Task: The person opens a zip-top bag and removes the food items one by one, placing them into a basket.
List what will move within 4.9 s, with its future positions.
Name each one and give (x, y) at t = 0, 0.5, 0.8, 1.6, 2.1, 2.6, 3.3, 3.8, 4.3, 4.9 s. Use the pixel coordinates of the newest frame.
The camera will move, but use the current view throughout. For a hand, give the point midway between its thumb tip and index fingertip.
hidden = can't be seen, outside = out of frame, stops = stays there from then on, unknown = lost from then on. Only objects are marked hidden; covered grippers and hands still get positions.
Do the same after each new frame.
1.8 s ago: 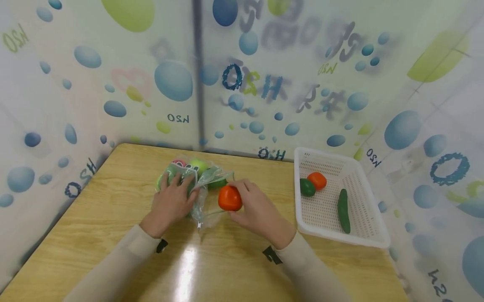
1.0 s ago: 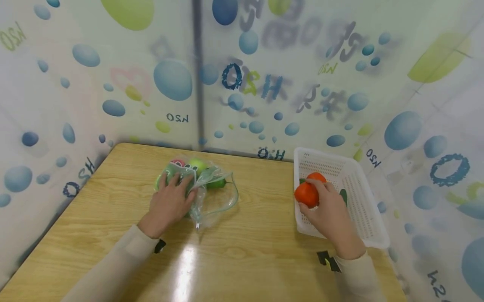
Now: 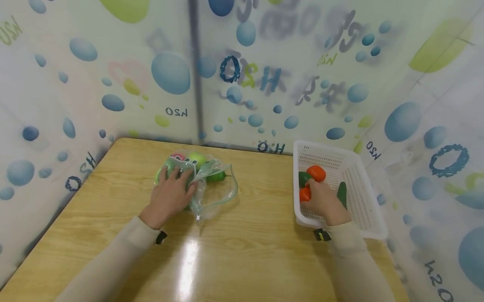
dark green avocado: hidden hidden hidden hidden hidden hidden (201, 197) (204, 196) (207, 197) (211, 198)
left hand: (190, 175) (190, 175) (190, 175) (189, 175) (191, 176) (186, 189) (191, 192) (189, 188) (192, 188) (197, 181)
right hand: (300, 197) (300, 190) (294, 183) (223, 189) (207, 195) (204, 198) stops

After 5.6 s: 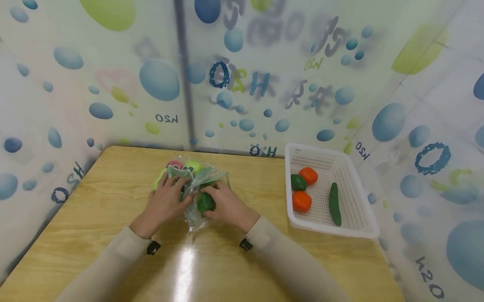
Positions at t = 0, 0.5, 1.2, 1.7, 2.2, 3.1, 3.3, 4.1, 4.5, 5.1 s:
dark green avocado: (206, 202) (211, 200) (230, 199) (262, 191) (290, 190) (316, 197) (319, 200) (317, 215) stops
right hand: (199, 202) (203, 200) (223, 199) (255, 192) (283, 189) (309, 195) (313, 199) (313, 209) (312, 200) (286, 185)

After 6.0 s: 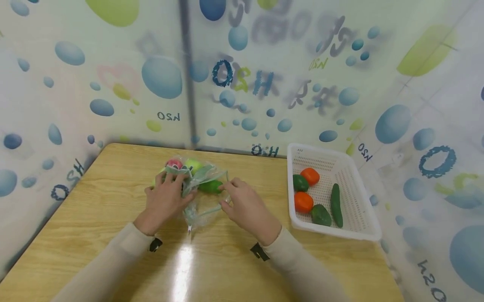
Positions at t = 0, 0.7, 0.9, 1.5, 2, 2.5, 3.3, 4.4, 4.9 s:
long green pepper: (209, 186) (206, 187) (205, 187) (205, 188) (204, 188) (204, 189) (208, 196) (227, 199) (240, 197)
right hand: (215, 196) (204, 189) (206, 190) (207, 189) (203, 187) (205, 191) (211, 196) (234, 198) (247, 195)

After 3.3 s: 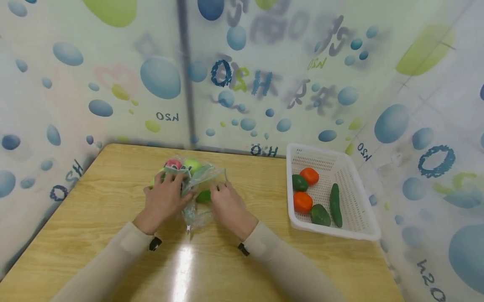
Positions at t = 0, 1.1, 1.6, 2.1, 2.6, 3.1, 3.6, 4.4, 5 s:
long green pepper: (206, 196) (226, 199) (238, 197) (265, 187) (306, 182) (326, 193) (323, 200) (325, 201) (326, 203)
small red apple: (173, 165) (173, 165) (173, 165) (173, 165) (173, 165) (173, 165) (173, 165) (173, 165) (190, 185)
right hand: (209, 196) (233, 198) (246, 195) (273, 190) (312, 190) (328, 201) (327, 196) (291, 189) (224, 196)

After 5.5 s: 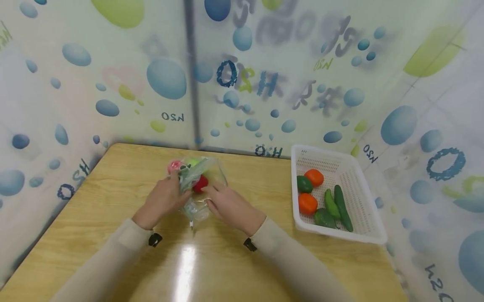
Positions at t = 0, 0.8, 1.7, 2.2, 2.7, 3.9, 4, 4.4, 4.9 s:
light green pear: hidden (198, 196) (203, 202) (206, 204) (210, 203) (231, 200) (237, 198) (267, 186) (306, 178)
small red apple: (200, 183) hidden (215, 182) stops
left hand: (180, 184) (184, 193) (194, 178) (192, 178) (193, 178) (188, 178) stops
right hand: (200, 196) (194, 194) (197, 198) (202, 204) (208, 204) (228, 203) (233, 201) (263, 189) (304, 181)

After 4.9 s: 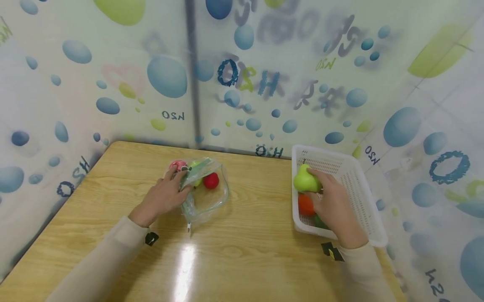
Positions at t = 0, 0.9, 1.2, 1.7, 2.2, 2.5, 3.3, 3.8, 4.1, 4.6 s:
light green pear: (306, 180) (320, 191) (319, 192) (320, 191) (325, 194) stops
small red apple: (211, 180) (211, 180) (211, 180) (211, 180) (211, 180) (211, 180) (211, 180) (219, 190) (221, 193) (217, 200)
light green pear: (197, 170) (197, 170) (197, 170) (197, 170) (197, 170) (202, 170) (208, 172) (209, 181) (211, 183) (209, 187)
left hand: (185, 177) (184, 178) (184, 178) (185, 177) (190, 176) (195, 177) (199, 177) (198, 179) (198, 183) (199, 192)
right hand: (305, 182) (319, 192) (318, 192) (317, 187) (297, 185) (266, 189) (212, 190) (211, 191) (214, 190) (210, 197)

